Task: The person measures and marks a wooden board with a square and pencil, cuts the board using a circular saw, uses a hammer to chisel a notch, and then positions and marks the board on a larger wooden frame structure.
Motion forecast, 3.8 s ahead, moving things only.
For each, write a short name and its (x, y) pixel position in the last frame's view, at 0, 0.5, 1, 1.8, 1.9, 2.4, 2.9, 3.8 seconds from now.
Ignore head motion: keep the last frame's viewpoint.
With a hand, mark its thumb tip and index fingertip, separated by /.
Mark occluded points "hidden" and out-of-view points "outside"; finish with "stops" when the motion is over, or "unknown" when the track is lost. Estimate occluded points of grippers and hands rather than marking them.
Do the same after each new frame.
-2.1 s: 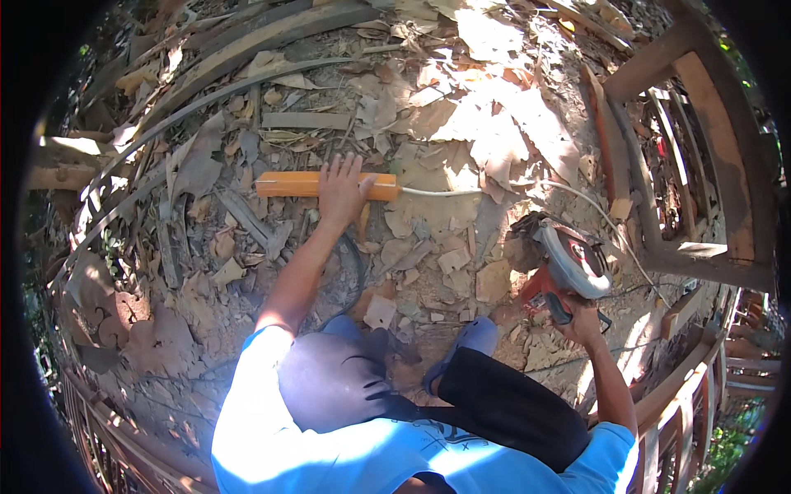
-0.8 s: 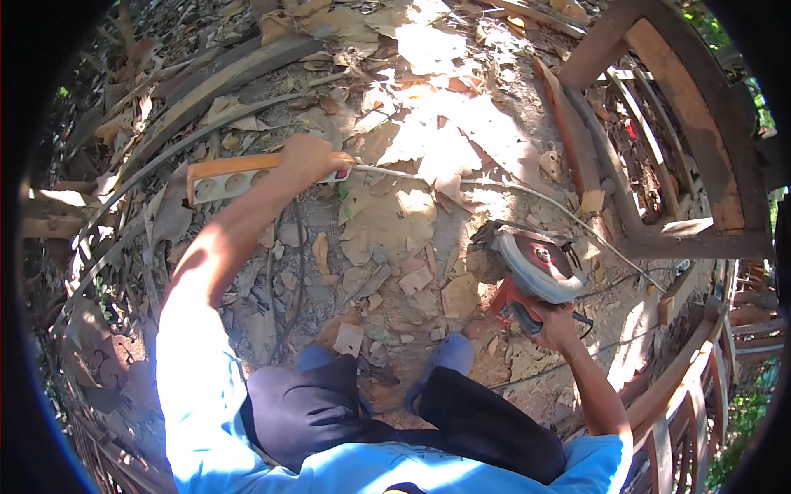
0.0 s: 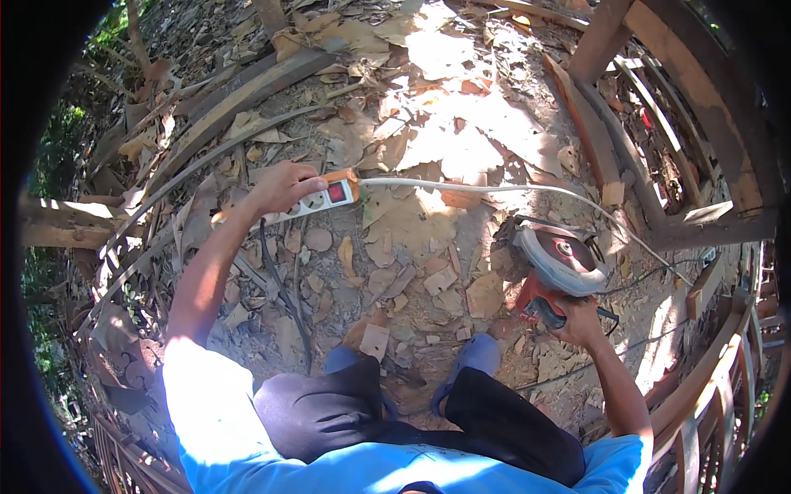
orange and white power strip: (297, 200) (354, 147) (386, 141) (354, 171) stops
left hand: (327, 181)/(311, 186) (371, 106)/(362, 124) (398, 113)/(379, 134) (332, 176)/(317, 172) (320, 194)/(306, 189) (311, 202)/(299, 192) (256, 307)/(248, 291) (426, 493)/(413, 432)

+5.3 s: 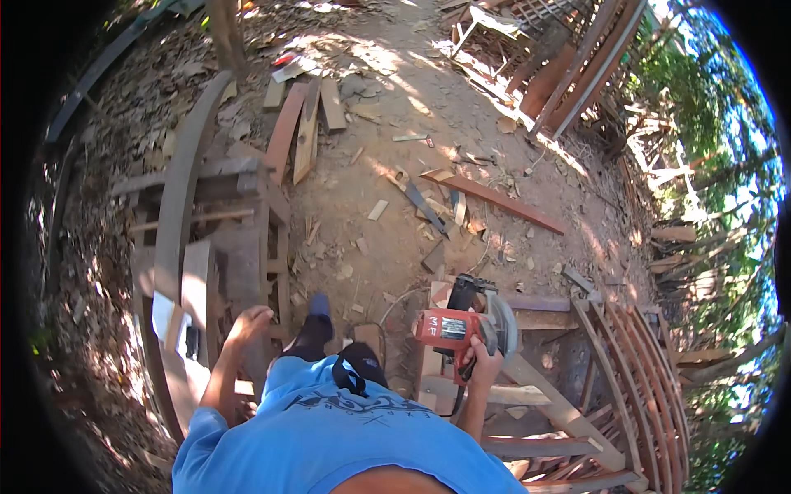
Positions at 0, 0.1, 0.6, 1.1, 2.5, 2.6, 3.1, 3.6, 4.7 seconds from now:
red circular saw: (465, 325) (475, 301) (482, 215) (473, 153) (445, 165) (447, 165) (449, 171) (442, 167) (440, 167)
left hand: (268, 312)/(270, 310) (263, 265)/(263, 266) (347, 207)/(344, 210) (387, 129)/(378, 134) (395, 165)/(393, 162) (395, 163)/(393, 161) (410, 148)/(407, 150) (429, 162)/(422, 164) (444, 166)/(437, 169)
right hand: (476, 336)/(474, 336) (487, 311)/(485, 312) (487, 215)/(488, 224) (481, 155)/(477, 160) (452, 168)/(449, 170) stops

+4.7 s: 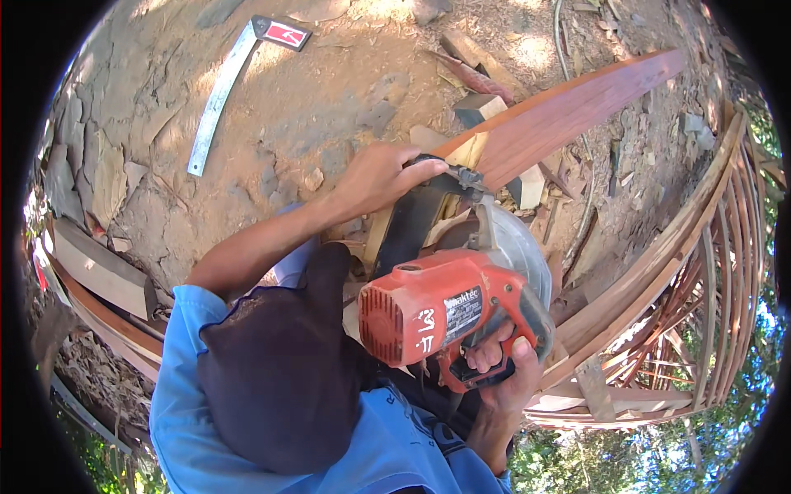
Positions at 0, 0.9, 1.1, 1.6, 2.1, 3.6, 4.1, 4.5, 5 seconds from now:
red circular saw: (451, 290) (461, 275) (465, 270) (476, 252) (479, 242) (478, 236) (482, 229) (482, 222) (491, 211)
left hand: (441, 167)/(419, 170) (448, 145)/(429, 154) (450, 139)/(424, 150) (460, 123)/(428, 137) (463, 109)/(440, 124) (462, 106)/(437, 119) (465, 97)/(444, 113) (464, 92)/(444, 108) (469, 81)/(448, 97)
right hand: (519, 341)/(500, 333) (544, 320)/(517, 314) (546, 315)/(521, 309) (563, 299)/(534, 294) (572, 287)/(541, 284) (575, 290)/(541, 286) (581, 281)/(546, 277) (585, 274)/(547, 273) (596, 261)/(557, 259)

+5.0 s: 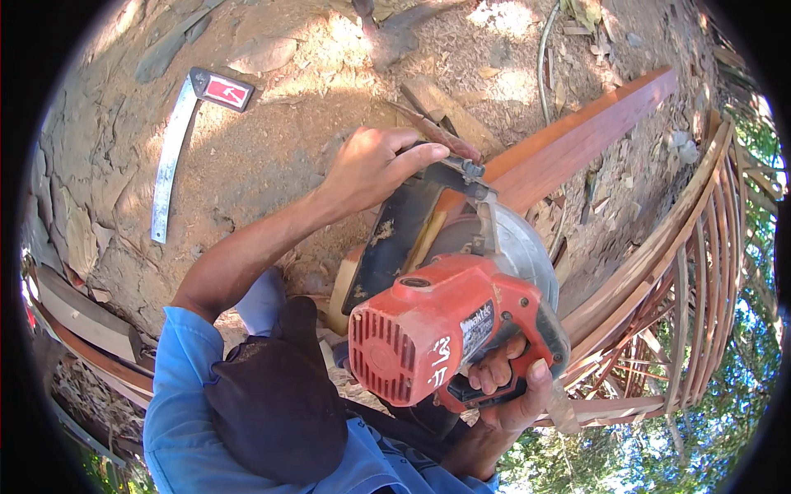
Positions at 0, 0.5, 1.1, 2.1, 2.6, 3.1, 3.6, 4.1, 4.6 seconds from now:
red circular saw: (452, 309) (462, 297) (490, 275) (517, 245) (514, 236) (493, 223) (479, 246) (512, 429) (422, 398)
left hand: (440, 150)/(416, 159) (448, 137)/(428, 152) (471, 123)/(455, 125) (481, 100)/(460, 106) (480, 95)/(465, 98) (470, 80)/(442, 93) (487, 92)/(472, 93) (535, 271)/(509, 239) (440, 147)/(437, 125)
right hand: (547, 361)/(512, 348) (562, 352)/(525, 340) (595, 324)/(554, 300) (615, 291)/(585, 259) (613, 284)/(576, 251) (595, 269)/(562, 242) (563, 339)/(545, 305) (522, 442)/(513, 433) (417, 398)/(420, 401)

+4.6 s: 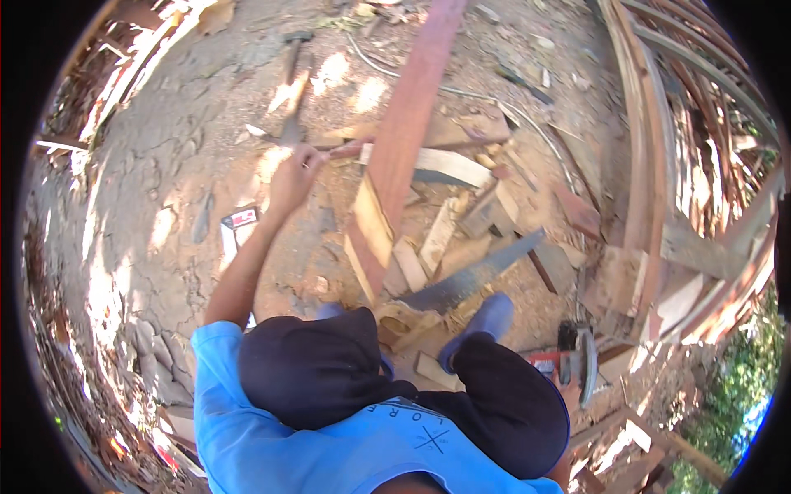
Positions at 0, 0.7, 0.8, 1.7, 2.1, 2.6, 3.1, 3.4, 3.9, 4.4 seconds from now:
adze-like hammer with wooden handle: (290, 123) (290, 123) (290, 123) (272, 126) (343, 162) (324, 165) (285, 131) (344, 170) (310, 168) (266, 124)
left hand: (324, 158)/(320, 152) (285, 191)/(274, 199) (251, 213)/(243, 224) (307, 375)/(313, 380) (367, 286)/(357, 280) (385, 281)/(375, 275) (381, 283)/(373, 280) (385, 280)/(375, 277) (383, 281)/(374, 278) (381, 286)/(378, 284)
right hand: (555, 369)/(565, 371) (539, 317)/(548, 307) (515, 254)/(520, 235) (286, 124)/(279, 114) (364, 164)/(352, 147) (347, 168)/(339, 150) (326, 157)/(321, 136) (365, 165)/(348, 153) (341, 165)/(331, 146) (318, 155)/(316, 131)

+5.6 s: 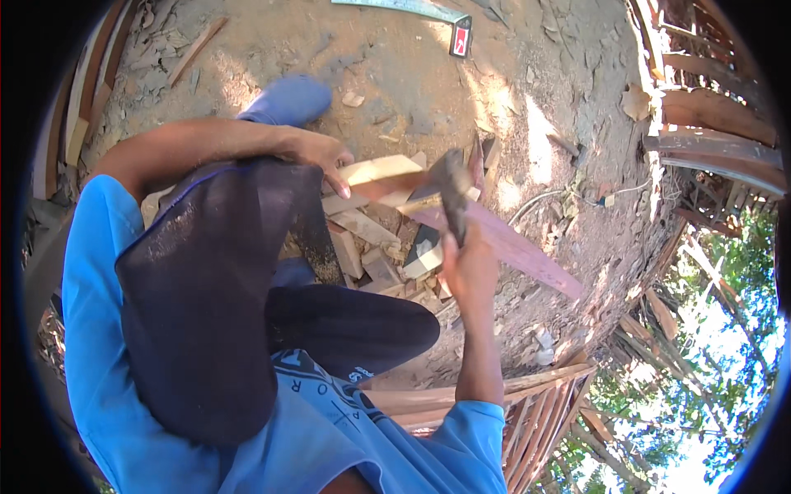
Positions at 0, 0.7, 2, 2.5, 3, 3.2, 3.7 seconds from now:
long reddish wooden board: (476, 226) (461, 223) (470, 211) (469, 212) (477, 213) (465, 211) (473, 215)
adze-like hammer with wooden handle: (454, 198) (480, 196) (480, 219) (524, 254) (460, 217) (500, 265) (462, 227)
left hand: (342, 195)/(341, 178) (344, 195)/(340, 176) (361, 179)/(347, 167) (356, 177)/(342, 165) stops
right hand: (451, 230)/(466, 221) (475, 218)/(493, 214) (466, 229)/(472, 226) (477, 239)/(484, 239) (454, 243)/(458, 228) (458, 249)/(464, 238) (451, 245)/(459, 239)

